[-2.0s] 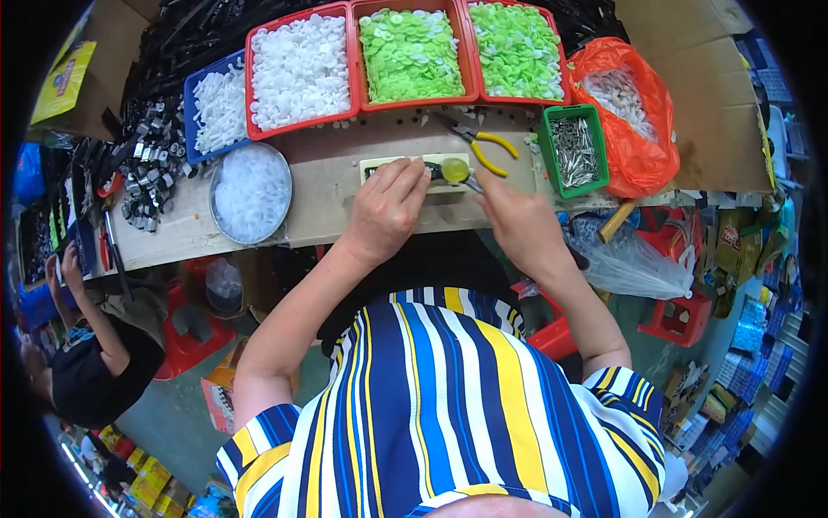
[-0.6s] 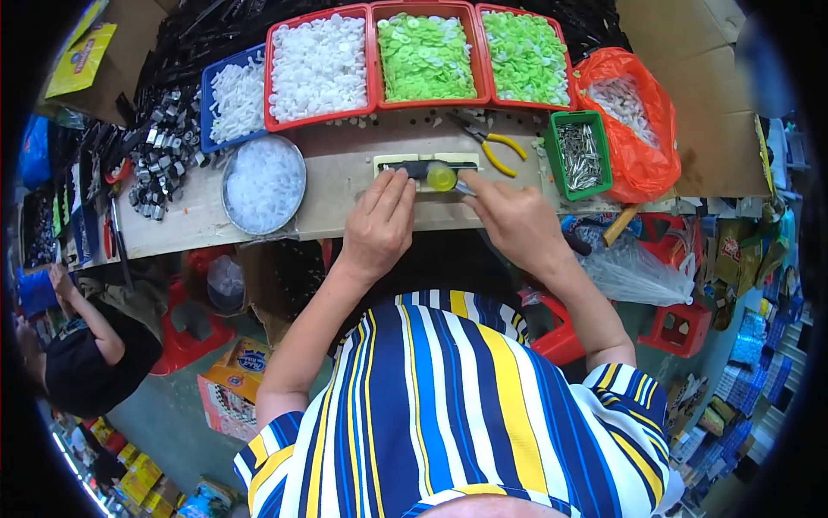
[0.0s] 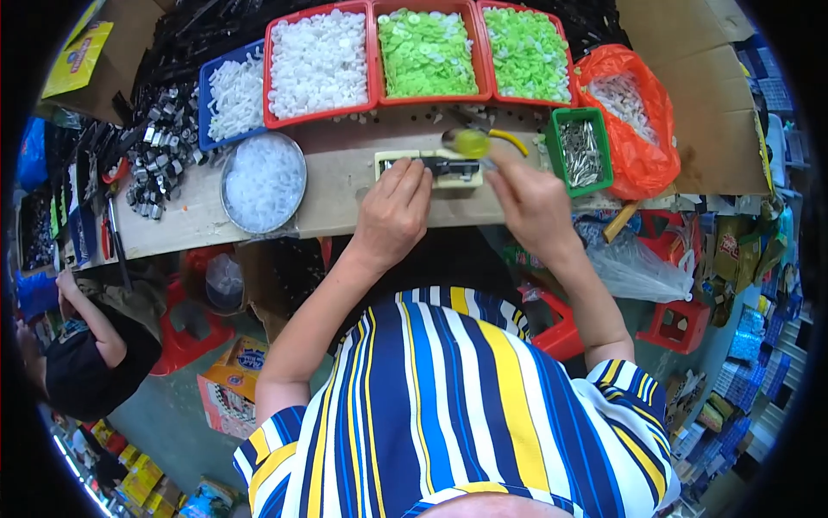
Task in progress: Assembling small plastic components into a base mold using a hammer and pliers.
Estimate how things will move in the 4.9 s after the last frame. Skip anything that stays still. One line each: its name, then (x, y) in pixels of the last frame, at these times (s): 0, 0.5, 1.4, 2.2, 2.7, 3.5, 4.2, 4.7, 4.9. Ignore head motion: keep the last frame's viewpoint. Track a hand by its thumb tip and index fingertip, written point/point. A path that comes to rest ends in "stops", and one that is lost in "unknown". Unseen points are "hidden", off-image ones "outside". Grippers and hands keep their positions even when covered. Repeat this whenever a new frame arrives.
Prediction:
small hammer with yellow head and black handle: (489, 162) (515, 180) (622, 121) (633, 151) stops
yellow-handled pliers: (493, 133) (493, 133) (493, 133) (495, 142) (516, 145) (491, 191) (487, 184) (466, 191) (505, 136)
black plastic housing with fitted parts: (436, 166) (436, 166) (452, 161) (385, 139) (392, 151) (428, 219) (429, 190) (371, 241) hidden
left hand: (424, 189)/(428, 172) (427, 185)/(432, 170) (438, 172)/(445, 139) (391, 100)/(394, 109) (431, 148)/(413, 148) (440, 183)/(447, 218) (456, 201)/(447, 191) (381, 250)/(369, 240) (332, 270)/(322, 252)
right hand: (484, 177)/(485, 150) (515, 193)/(518, 170) (617, 125)/(624, 119) (506, 158)/(506, 148) (521, 168)/(519, 159) (505, 201)/(506, 198) (509, 203)/(497, 185) (489, 200)/(481, 192) (516, 159)/(513, 146)

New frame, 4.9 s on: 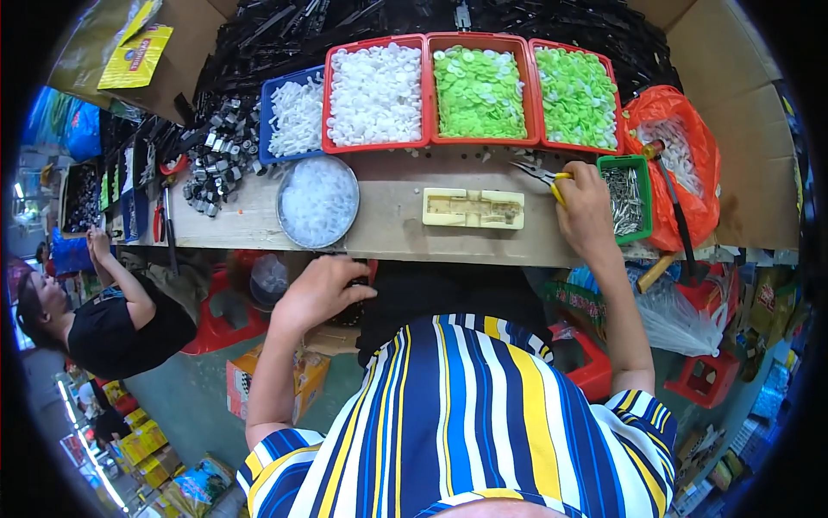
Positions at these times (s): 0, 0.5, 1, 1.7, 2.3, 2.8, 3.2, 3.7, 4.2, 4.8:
long black plastic housing: hidden hidden hidden (457, 165) (493, 196) (489, 195) (489, 197) (485, 204) (494, 206) (465, 204)
small shiny metal clip: hidden hidden hidden hidden hidden hidden hidden (275, 224) (273, 212) (268, 203)
left hand: (373, 289)/(366, 270) (317, 50)/(322, 44) (320, 43)/(322, 36) (410, 178)/(425, 166) (201, 167)/(192, 162) (204, 180)/(201, 185) (227, 190)/(225, 194) (273, 236)/(273, 211) (271, 222)/(265, 201) (271, 211)/(267, 194)
right hand: (559, 202)/(558, 189) (544, 204)/(551, 179) (543, 206)/(551, 179) (493, 197)/(483, 168) (507, 213)/(505, 201) (504, 211)/(500, 198) (504, 214)/(501, 203) (502, 219)/(498, 206) (509, 220)/(506, 211) (488, 224)/(480, 213)

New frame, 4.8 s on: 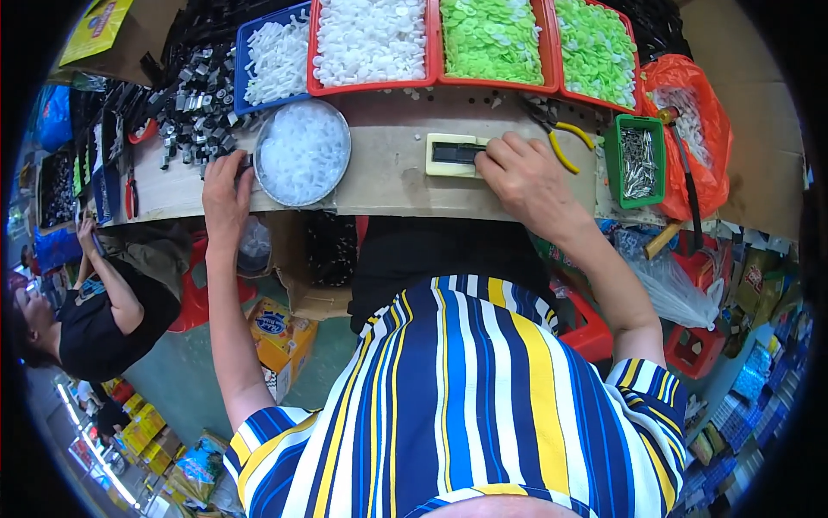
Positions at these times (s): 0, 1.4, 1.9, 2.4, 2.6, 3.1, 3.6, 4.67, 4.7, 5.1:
long black plastic housing: (471, 154) (468, 157) (472, 160) (487, 159) (480, 159) stops
small shiny metal clip: (245, 162) (442, 152) (447, 153) stops
small white plastic wheel: hidden hidden hidden hidden hidden hidden (477, 114) (485, 149) (484, 151) (469, 156)
left hand: (249, 171)/(243, 153) (431, 166)/(422, 147) (433, 174)/(443, 153) (430, 170)/(439, 152) (402, 113)/(407, 96) (401, 49)/(401, 44) (461, 114)/(466, 109) (479, 161)/(478, 146) (477, 160)/(476, 144) (459, 173)/(460, 139)
right hand: (497, 177)/(488, 165) (453, 167)/(456, 148) (457, 166)/(459, 148) (560, 140)/(564, 126) (639, 153)/(643, 146) (638, 158)/(640, 153) (534, 130)/(537, 123) (495, 156)/(505, 148) (494, 157)/(503, 150) (479, 160)/(483, 151)

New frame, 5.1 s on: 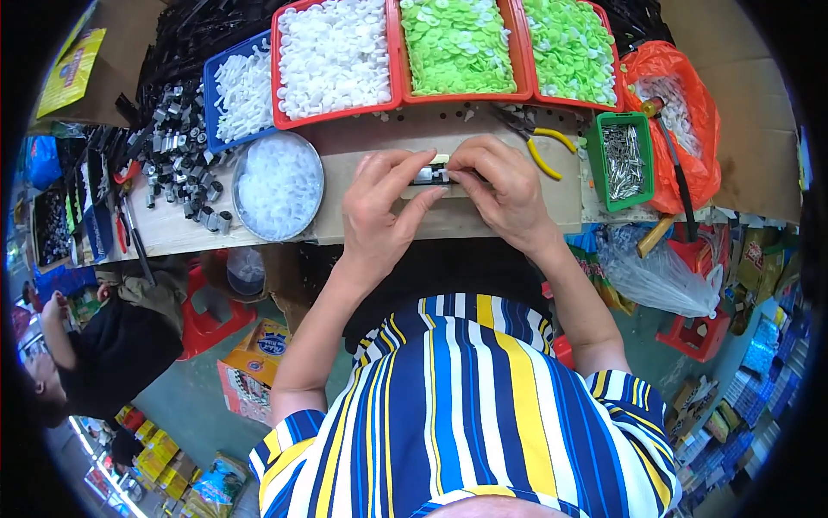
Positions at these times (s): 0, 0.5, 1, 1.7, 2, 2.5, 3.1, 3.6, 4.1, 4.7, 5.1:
green plastic gear: hidden hidden hidden hidden hidden hidden (512, 126) (503, 140) (479, 154) (448, 176) (449, 176)
left hand: (435, 192)/(432, 158) (427, 202)/(439, 181) (432, 201)/(440, 183) (444, 141)/(445, 127) (464, 74)/(465, 64) (462, 70)/(460, 64) (507, 119)/(502, 120) (497, 124)/(497, 125) (470, 147)/(470, 139) (434, 198)/(436, 182) (436, 196)/(441, 180)
right hand: (455, 177)/(457, 168) (452, 175)/(455, 167) (454, 175)/(453, 164) (616, 158)/(617, 151) (615, 156)/(616, 150) (594, 136)/(596, 127) (522, 131)/(529, 122) (514, 138)/(518, 129) (489, 161)/(490, 150) (459, 181)/(461, 176) (460, 183)/(460, 175)

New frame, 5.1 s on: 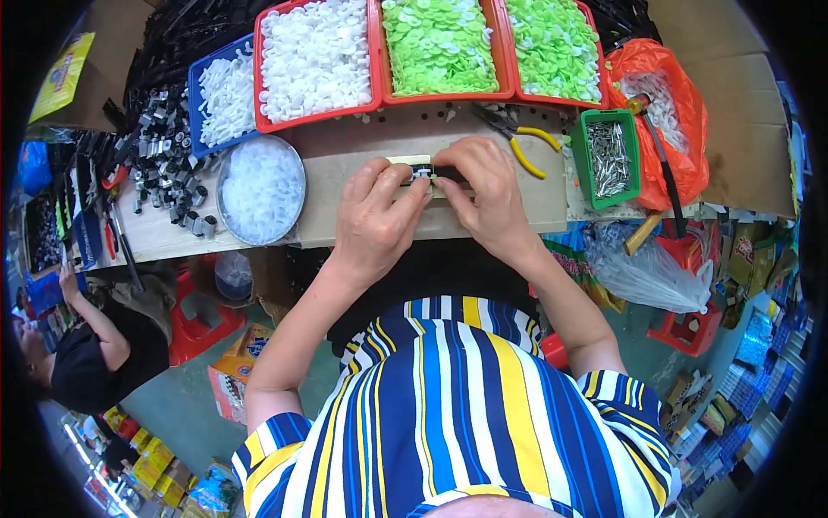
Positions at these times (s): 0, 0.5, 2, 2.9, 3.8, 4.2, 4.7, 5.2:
green plastic gear: hidden hidden (537, 101) (509, 141) (437, 179) (438, 176) hidden hidden
thin metal pin: hidden hidden (562, 117) (517, 145) (443, 175) hidden hidden hidden
left hand: (419, 197)/(422, 181) (418, 202)/(420, 181) (533, 86)/(534, 101) (501, 128)/(499, 145) (432, 206)/(438, 187) (430, 205)/(439, 181) (414, 221)/(422, 183) (417, 217)/(428, 183)
right hand: (442, 183)/(442, 175) (453, 186)/(452, 164) (569, 120)/(572, 112) (516, 146)/(525, 136) (457, 179)/(458, 171) (458, 181)/(450, 166) (452, 193)/(442, 172) (659, 118)/(661, 109)

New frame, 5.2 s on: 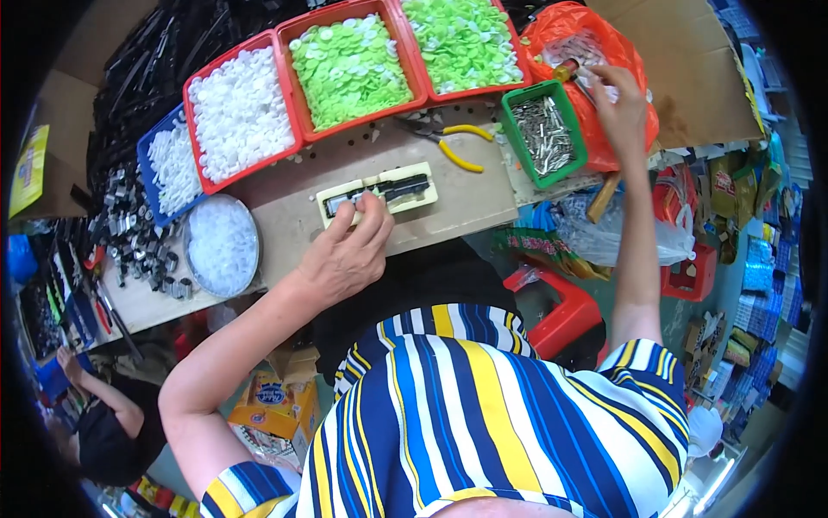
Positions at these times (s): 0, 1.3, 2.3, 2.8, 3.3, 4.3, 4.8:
white plastic lever piece: hidden hidden (587, 67) (568, 87) (498, 114) (426, 154) (382, 181)
small white plastic stick: hidden hidden (164, 153) (205, 220) (215, 235) (321, 200) (345, 196)
left hand: (368, 241)/(370, 206) (286, 211)/(282, 197) (174, 162)/(166, 145) (204, 225)/(195, 222) (213, 236)/(202, 238) (300, 191)/(305, 186) (335, 206)/(331, 184)
right hand: (592, 80)/(593, 71) (616, 66)/(613, 54) (597, 67)/(594, 54) (582, 87)/(580, 72) (517, 112)/(511, 95) (383, 200)/(374, 187) (405, 187)/(400, 174)

